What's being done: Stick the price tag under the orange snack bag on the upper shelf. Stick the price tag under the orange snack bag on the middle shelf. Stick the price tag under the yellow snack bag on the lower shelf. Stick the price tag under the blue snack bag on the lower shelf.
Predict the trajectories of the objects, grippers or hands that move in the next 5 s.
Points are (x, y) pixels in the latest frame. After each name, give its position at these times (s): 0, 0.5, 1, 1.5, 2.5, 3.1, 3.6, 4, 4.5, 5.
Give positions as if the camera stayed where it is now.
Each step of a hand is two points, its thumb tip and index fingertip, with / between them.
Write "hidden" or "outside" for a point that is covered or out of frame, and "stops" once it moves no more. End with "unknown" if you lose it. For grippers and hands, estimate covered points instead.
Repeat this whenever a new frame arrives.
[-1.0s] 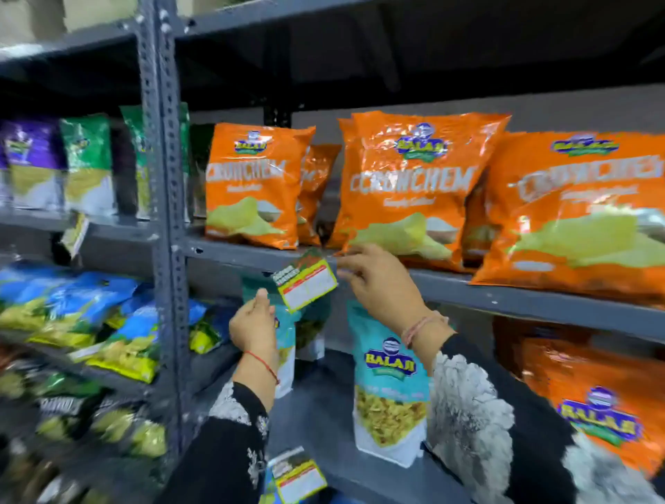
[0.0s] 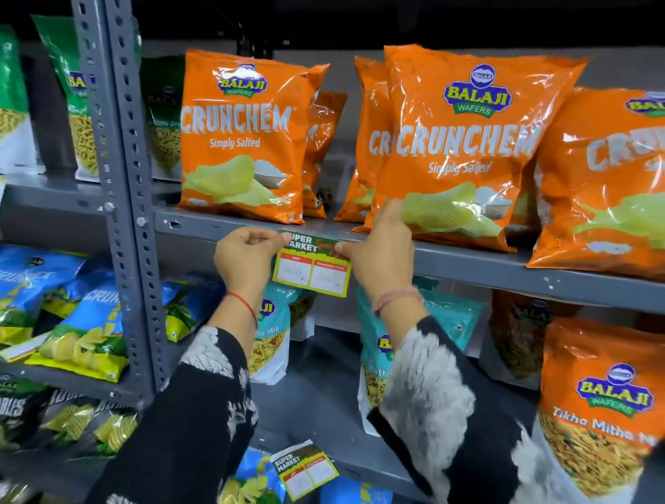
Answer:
left hand: (289, 230)/(275, 237) (373, 382)/(375, 384) outside outside outside outside outside outside outside (280, 492)/outside
right hand: (337, 238)/(371, 222) (542, 358)/(572, 326) outside outside outside outside outside outside outside (356, 476)/(350, 466)

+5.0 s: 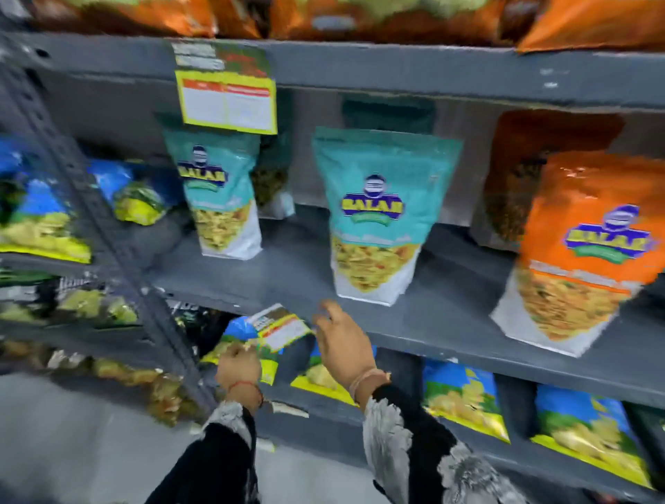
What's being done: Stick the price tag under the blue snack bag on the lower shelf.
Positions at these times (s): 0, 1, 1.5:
left hand: (254, 344)/(260, 356) (256, 313)/(252, 317) (242, 306)/(243, 303)
right hand: (321, 329)/(317, 322) (288, 319)/(293, 322) (293, 314)/(300, 305)

